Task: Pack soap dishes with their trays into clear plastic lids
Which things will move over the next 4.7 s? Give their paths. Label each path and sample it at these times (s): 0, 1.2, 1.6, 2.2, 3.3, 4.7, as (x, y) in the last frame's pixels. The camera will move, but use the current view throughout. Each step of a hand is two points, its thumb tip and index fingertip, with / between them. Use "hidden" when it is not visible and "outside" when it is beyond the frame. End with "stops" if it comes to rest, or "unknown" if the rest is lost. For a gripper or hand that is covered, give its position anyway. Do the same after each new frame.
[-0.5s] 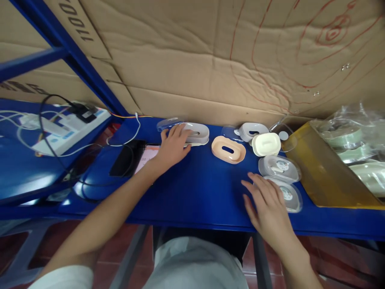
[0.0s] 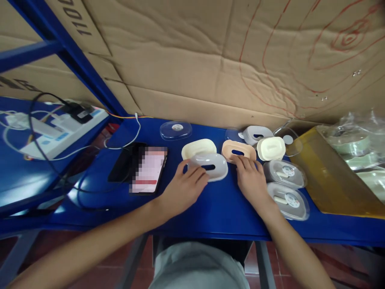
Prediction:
gray slotted soap dish: (209, 167) (217, 168) (212, 174) (214, 178) (215, 186) (237, 165)
cream soap dish tray: (198, 149) (205, 171) (211, 172) (212, 175) hidden hidden
peach slotted soap dish: (239, 152) (237, 152) (237, 152) (249, 169) (218, 179) (240, 155)
clear plastic lid with sticker: (176, 129) (176, 129) (176, 129) (176, 129) (176, 129) (207, 171)
left hand: (204, 181)/(206, 181) (198, 185)/(204, 151) (206, 191)/(211, 162) (204, 193)/(212, 155) (210, 198)/(219, 162) (202, 182)/(210, 172)
right hand: (241, 170)/(233, 157) (224, 185)/(219, 172) (219, 190)/(212, 178) (270, 170)/(257, 164) (224, 196)/(218, 172) (261, 160)/(265, 144)

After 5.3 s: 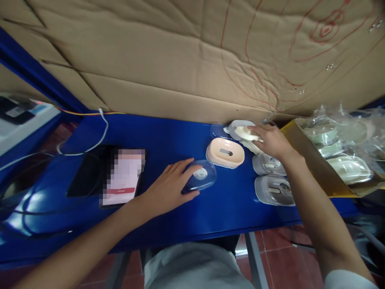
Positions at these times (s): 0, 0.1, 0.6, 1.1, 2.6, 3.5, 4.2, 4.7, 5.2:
clear plastic lid with sticker: (197, 176) (191, 167) (176, 150) (174, 150) (189, 180) (197, 166) (198, 168) (200, 169) (201, 169)
cream soap dish tray: (248, 133) (244, 132) (195, 181) (199, 180) (189, 183) (195, 168) (196, 170) stops
gray slotted soap dish: (239, 128) (239, 128) (239, 128) (238, 127) (190, 182) (197, 168) (198, 169) (200, 170) (201, 170)
left hand: (194, 190)/(201, 169) (191, 180)/(193, 161) (181, 162)/(179, 147) (197, 198)/(203, 179) (185, 193)/(192, 172) (192, 186)/(193, 157) (191, 188)/(196, 159) (192, 190)/(194, 163) (194, 191)/(192, 167)
right hand: (254, 139)/(246, 127) (250, 145)/(239, 133) (206, 200)/(197, 181) (241, 137)/(237, 131) (204, 195)/(196, 177) (211, 180)/(197, 170) (208, 182)/(195, 171) (213, 183)/(195, 177) (208, 187)/(195, 176)

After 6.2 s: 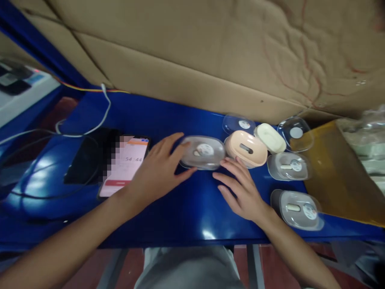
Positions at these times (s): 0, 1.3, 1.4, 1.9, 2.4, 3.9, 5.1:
peach slotted soap dish: (247, 149) (212, 143) (209, 145) (209, 145) (209, 145) (217, 144) (197, 132)
clear plastic lid with sticker: (202, 152) (164, 114) stops
cream soap dish tray: (200, 154) (166, 118) stops
gray slotted soap dish: (202, 153) (164, 117) stops
cream soap dish tray: (271, 138) (237, 174) (238, 173) (241, 174) (241, 174) (241, 174) (234, 178)
clear plastic lid with sticker: (239, 125) (239, 125) (239, 125) (239, 133) (261, 132) (169, 191) (169, 191)
clear plastic lid with sticker: (295, 134) (295, 134) (295, 134) (280, 140) (265, 142) (256, 139) (256, 139)
left hand: (192, 166)/(193, 144) (214, 158)/(222, 149) (225, 146)/(232, 137) (237, 144)/(246, 126) (245, 146)/(256, 127) (208, 146)/(206, 146) (196, 142)/(191, 141)
right hand: (224, 187)/(214, 175) (232, 179)/(228, 170) (235, 174)/(231, 165) (267, 147)/(266, 134) (280, 142)/(277, 130) (223, 170)/(237, 140) (236, 160)/(231, 157)

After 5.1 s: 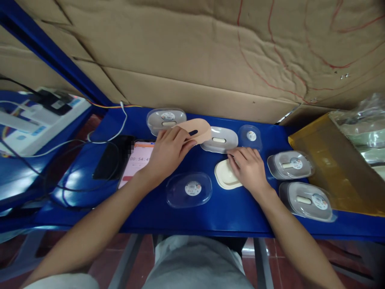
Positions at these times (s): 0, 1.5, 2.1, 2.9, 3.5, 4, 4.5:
peach slotted soap dish: (192, 132) (231, 155) (224, 173) (225, 174) (221, 169) (217, 169) (216, 169)
cream soap dish tray: (230, 173) (231, 176) (228, 175) (225, 175) (222, 170) (217, 169) (216, 171)
clear plastic lid with sticker: (189, 189) (189, 189) (189, 189) (189, 189) (185, 179) (181, 169) (214, 166)
left hand: (193, 141)/(189, 141) (217, 191)/(217, 186) (216, 193)/(223, 168) (213, 191)/(218, 178) (211, 184)/(218, 172) (192, 179)/(202, 154) (216, 188)/(225, 160)
right hand: (231, 155)/(227, 154) (245, 168)/(238, 161) (238, 195)/(230, 188) (240, 192)/(232, 166) (236, 184)/(229, 166) (229, 185)/(224, 164) (230, 180)/(226, 158)

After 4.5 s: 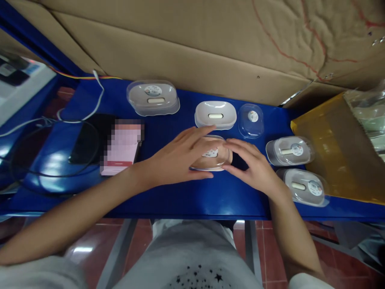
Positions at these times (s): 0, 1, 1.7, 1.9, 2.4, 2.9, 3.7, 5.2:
gray slotted soap dish: (215, 115) (215, 115) (214, 104) (218, 106) (207, 163) (208, 158) (220, 152) (206, 169)
cream soap dish tray: (215, 116) (215, 116) (214, 106) (218, 107) (208, 163) (208, 159) (206, 165) hidden
peach slotted soap dish: (211, 155) (204, 143) (186, 120) (179, 117) (175, 116) stops
cream soap dish tray: (211, 157) hidden (187, 122) (181, 118) (177, 118) stops
clear plastic lid with sticker: (209, 153) (202, 141) (185, 117) (179, 113) (176, 114) stops
left hand: (210, 175)/(221, 146) (192, 155)/(206, 134) (195, 156)/(210, 147) (192, 152)/(205, 140) (201, 180)/(211, 151) (202, 178)/(205, 138) (201, 174)/(203, 133) (190, 181)/(208, 153)
right hand: (225, 167)/(223, 143) (221, 162)/(220, 134) (222, 133)/(222, 113) (217, 120)/(218, 113) (218, 180)/(211, 175) (214, 178)/(212, 166) (216, 169)/(215, 138) (219, 190)/(214, 167)

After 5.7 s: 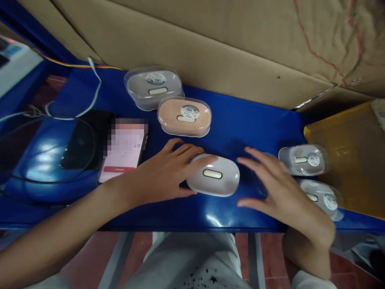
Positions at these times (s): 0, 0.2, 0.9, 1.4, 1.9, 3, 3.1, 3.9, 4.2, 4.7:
gray slotted soap dish: (213, 175) (211, 172) (201, 181) (198, 185) (207, 164) (232, 148) (237, 133) (251, 128) stops
cream soap dish tray: (212, 174) (210, 171) (201, 180) hidden hidden hidden hidden hidden hidden hidden
peach slotted soap dish: (185, 117) (185, 117) (185, 117) (185, 117) (185, 117) (185, 119) (185, 119) (199, 141) (196, 146) (196, 146)
cream soap dish tray: (186, 119) (186, 119) (186, 119) (186, 119) (186, 119) (187, 120) (188, 123) (200, 140) (198, 140) (195, 140)
clear plastic lid with sticker: (185, 115) (185, 115) (185, 115) (185, 115) (185, 115) (186, 114) (187, 114) (200, 134) (195, 121) (200, 104)
clear plastic lid with sticker: (262, 173) (262, 170) (225, 176) (199, 182) (209, 162) (233, 144) (238, 130) (253, 123) stops
gray soap dish with cream tray: (317, 200) (317, 200) (317, 200) (317, 200) (317, 200) (317, 200) (317, 200) (292, 197) (256, 183) (249, 178)
clear plastic lid with sticker: (321, 199) (321, 199) (321, 199) (321, 199) (321, 199) (321, 199) (321, 199) (295, 194) (258, 180) (267, 137)
left hand: (194, 185)/(217, 159) (193, 186)/(216, 156) (204, 194)/(223, 151) (181, 188)/(204, 163) (191, 174)/(210, 153) (202, 156)/(206, 134) (194, 142)/(198, 122) (201, 157)/(205, 131) (198, 140)/(193, 114) (207, 115)/(205, 94)
right hand: (238, 198)/(240, 161) (250, 182)/(254, 153) (225, 199)/(231, 157) (210, 204)/(205, 175) (216, 186)/(215, 153) (237, 161)/(245, 135) (242, 153)/(256, 128) (269, 210)/(279, 189) (258, 204)/(262, 177) (271, 151)/(272, 129)

